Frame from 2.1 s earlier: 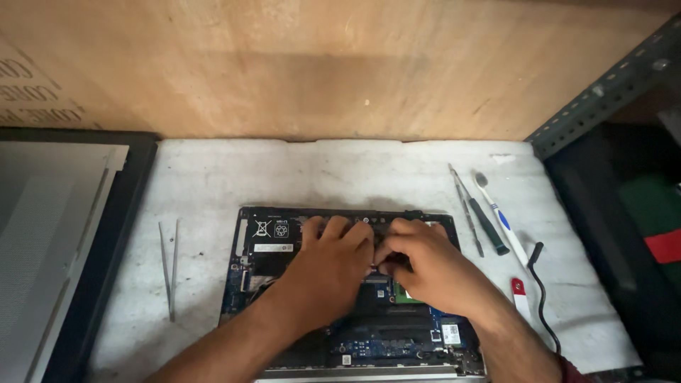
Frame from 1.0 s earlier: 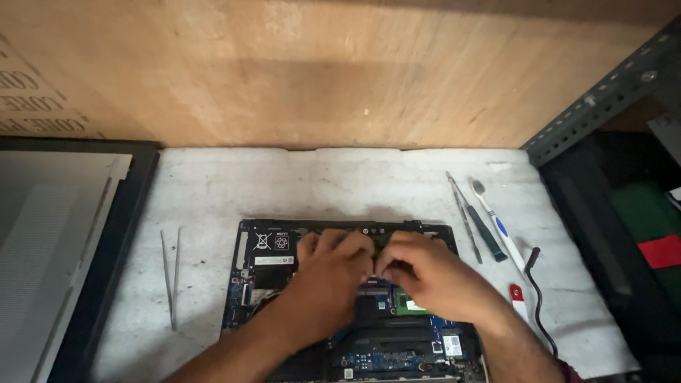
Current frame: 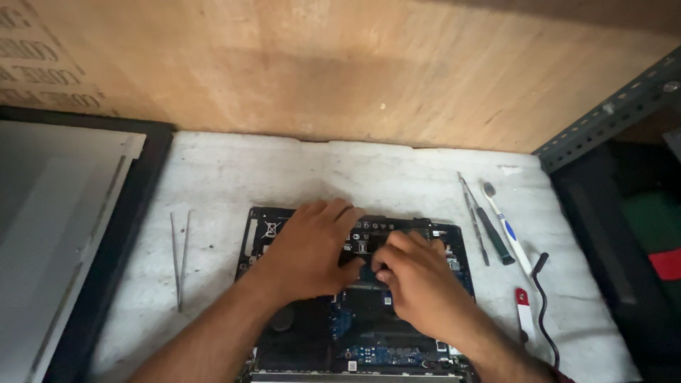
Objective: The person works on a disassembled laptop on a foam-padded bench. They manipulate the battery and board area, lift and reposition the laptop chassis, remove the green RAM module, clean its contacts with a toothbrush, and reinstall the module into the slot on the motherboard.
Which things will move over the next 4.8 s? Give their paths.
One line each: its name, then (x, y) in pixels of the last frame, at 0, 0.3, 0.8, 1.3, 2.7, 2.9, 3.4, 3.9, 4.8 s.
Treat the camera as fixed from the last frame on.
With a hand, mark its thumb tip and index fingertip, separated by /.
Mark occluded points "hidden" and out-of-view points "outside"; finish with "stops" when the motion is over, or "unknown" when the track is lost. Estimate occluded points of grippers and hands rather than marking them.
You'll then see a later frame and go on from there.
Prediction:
black laptop battery: (349, 238) (353, 234) (356, 228) (360, 227) (363, 229) (366, 228) (362, 230) stops
left hand: (354, 268)/(360, 216) (358, 263)/(364, 210) (362, 257)/(370, 211) (383, 273)/(383, 265) (388, 267)/(394, 257) (369, 235)/(369, 211) (341, 258)/(346, 204) (339, 254)/(345, 206) (330, 256)/(345, 210)
right hand: (384, 276)/(382, 275) (389, 271)/(383, 270) (404, 269)/(398, 263) (405, 267)/(400, 259) (407, 259)/(408, 255) (449, 210)/(445, 207) (443, 219)/(435, 214) (436, 236)/(432, 217) (430, 246)/(435, 222)

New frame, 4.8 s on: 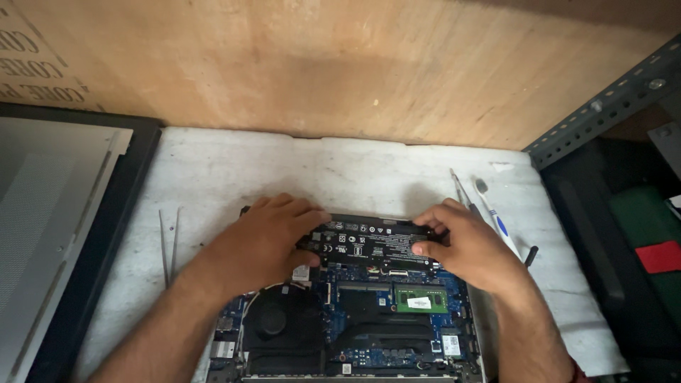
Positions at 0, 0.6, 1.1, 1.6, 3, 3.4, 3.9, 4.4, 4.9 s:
open laptop chassis with exposed motherboard: (347, 298) (347, 298) (347, 298) (347, 298) (360, 275) (356, 240) (355, 242) (354, 235) (354, 235)
black laptop battery: (343, 240) (344, 239) (342, 237) (343, 237) (357, 224) (348, 195) (347, 198) (343, 188) (343, 188)
dark-handled precision screwdriver: (471, 206) (471, 206) (471, 206) (471, 206) (471, 206) (471, 206) (471, 206) (471, 206) (483, 177)
left hand: (314, 265)/(328, 219) (315, 264)/(330, 229) (291, 245)/(321, 227) (269, 229)/(276, 207) (280, 226)/(260, 216) (273, 197)/(263, 172) (269, 208)/(269, 177) (238, 169)/(236, 152) (209, 203)/(213, 200)
right hand: (412, 250)/(416, 227) (414, 250)/(417, 225) (411, 247)/(415, 222) (404, 244)/(412, 222) (427, 224)/(454, 200) (415, 193)/(433, 174) (416, 202)/(427, 178) (493, 186)/(506, 186) (487, 176)/(490, 180)

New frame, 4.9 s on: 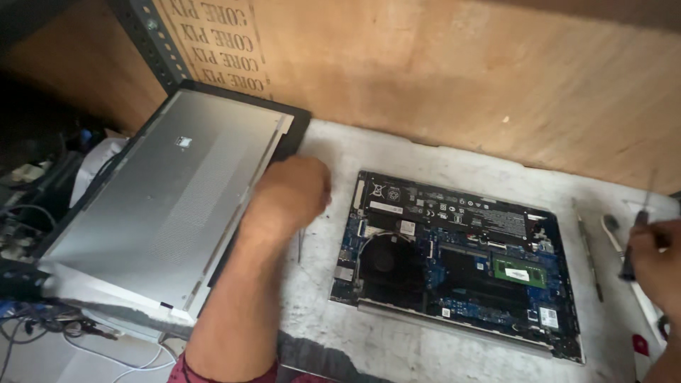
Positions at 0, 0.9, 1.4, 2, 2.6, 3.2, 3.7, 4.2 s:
dark-handled precision screwdriver: (640, 226) (566, 236) (577, 239) (598, 233) outside (662, 216) (654, 214) (646, 211)
left hand: (317, 193)/(320, 191) (456, 222)/(457, 221) (467, 226)/(469, 227) (475, 233)/(475, 228) (481, 285)/(490, 270) unknown
right hand: (620, 228)/(621, 233) (590, 242)/(620, 240) (590, 248)/(622, 247) (586, 241)/(635, 213) (661, 212)/outside (609, 216)/(670, 181) (602, 215)/(656, 180) (596, 213)/(650, 176)

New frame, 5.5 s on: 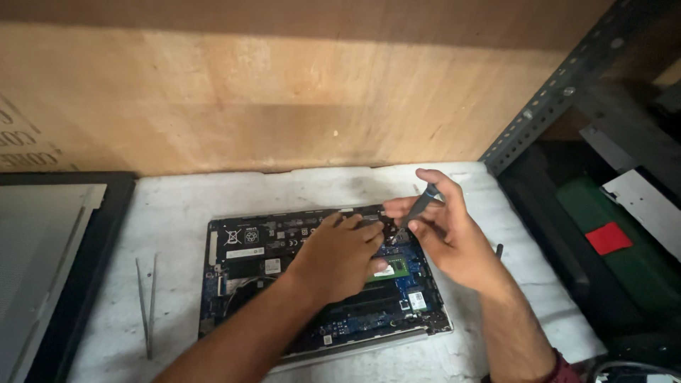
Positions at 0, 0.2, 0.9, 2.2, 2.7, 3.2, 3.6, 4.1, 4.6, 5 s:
open laptop chassis with exposed motherboard: (319, 282) (319, 282) (319, 282) (319, 282) (317, 275) (319, 283) (318, 283) (327, 278) (341, 276) (338, 265)
black laptop battery: (302, 232) (302, 232) (302, 232) (302, 232) (304, 225) (305, 234) (306, 229) (313, 225) (328, 221) (334, 214)
dark-handled precision screwdriver: (415, 211) (418, 211) (420, 204) (414, 197) (416, 197) (423, 202) (452, 195) (431, 202) (418, 188) hidden
left hand: (384, 266)/(380, 238) (380, 262)/(386, 240) (373, 233)/(370, 218) (234, 243)/(232, 212) (228, 235)/(234, 204) (232, 246)/(235, 210) (235, 218)/(203, 225) (239, 196)/(203, 215) (267, 212)/(253, 203) (260, 202)/(229, 175)
right hand: (413, 225)/(419, 176) (406, 223)/(420, 176) (414, 218)/(427, 174) (405, 208)/(422, 163) (402, 203)/(431, 158) (409, 207)/(443, 164) (445, 200)/(438, 186) (418, 204)/(408, 194) (437, 199)/(428, 183) (438, 199)/(427, 199)

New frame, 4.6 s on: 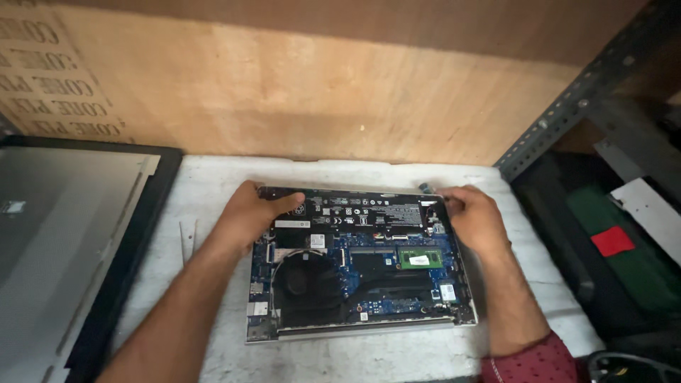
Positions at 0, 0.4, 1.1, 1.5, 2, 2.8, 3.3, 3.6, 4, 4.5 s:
open laptop chassis with exposed motherboard: (360, 259) (358, 248) (372, 248) (346, 236) (360, 232) (352, 233) (348, 241) (339, 240) (333, 238) (331, 239)
black laptop battery: (351, 211) (358, 205) (368, 216) (343, 201) (351, 192) (344, 196) (342, 204) (338, 199) (330, 198) (325, 201)
left hand: (300, 197)/(287, 191) (298, 187)/(273, 163) (292, 198)/(251, 162) (259, 193)/(236, 153) (232, 319)/(224, 280) (235, 312)/(231, 271) (242, 219)/(209, 154) (329, 187)/(317, 172) (324, 185)/(307, 174) (320, 185)/(302, 174)
right hand: (448, 203)/(441, 188) (449, 204)/(440, 203) (440, 192)/(436, 190) (452, 202)/(453, 200) (467, 192)/(458, 194) (459, 213)/(454, 212) (466, 219)/(428, 226) (450, 304)/(420, 278) (440, 303)/(409, 270) (435, 294)/(414, 240)

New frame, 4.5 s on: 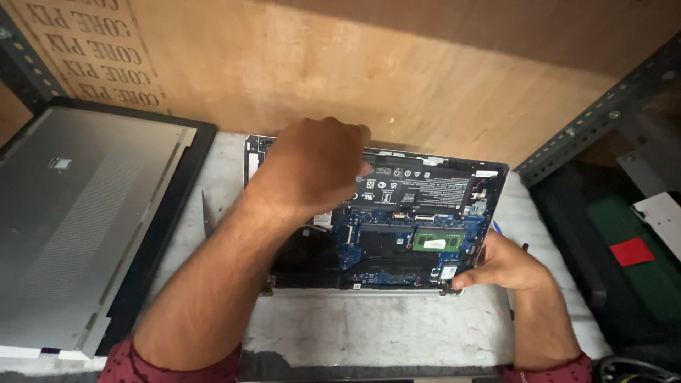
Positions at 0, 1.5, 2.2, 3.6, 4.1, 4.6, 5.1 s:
open laptop chassis with exposed motherboard: (369, 220) (369, 197) (376, 198) (359, 198) (354, 210) (356, 219) (359, 229)
black laptop battery: (368, 184) (371, 160) (378, 159) (360, 155) (353, 174) (353, 181) (354, 191)
left hand: (367, 169)/(349, 158) (314, 127)/(320, 120) (328, 137)/(335, 123) (376, 182)/(355, 135) (367, 190)/(344, 150) (365, 201)/(343, 172) (357, 210)/(342, 183)
right hand: (455, 284)/(438, 232) (449, 263)/(439, 236) (465, 175)/(513, 132) (416, 179)/(439, 146) (418, 190)/(437, 169) (430, 184)/(443, 171) (436, 186)/(446, 179)

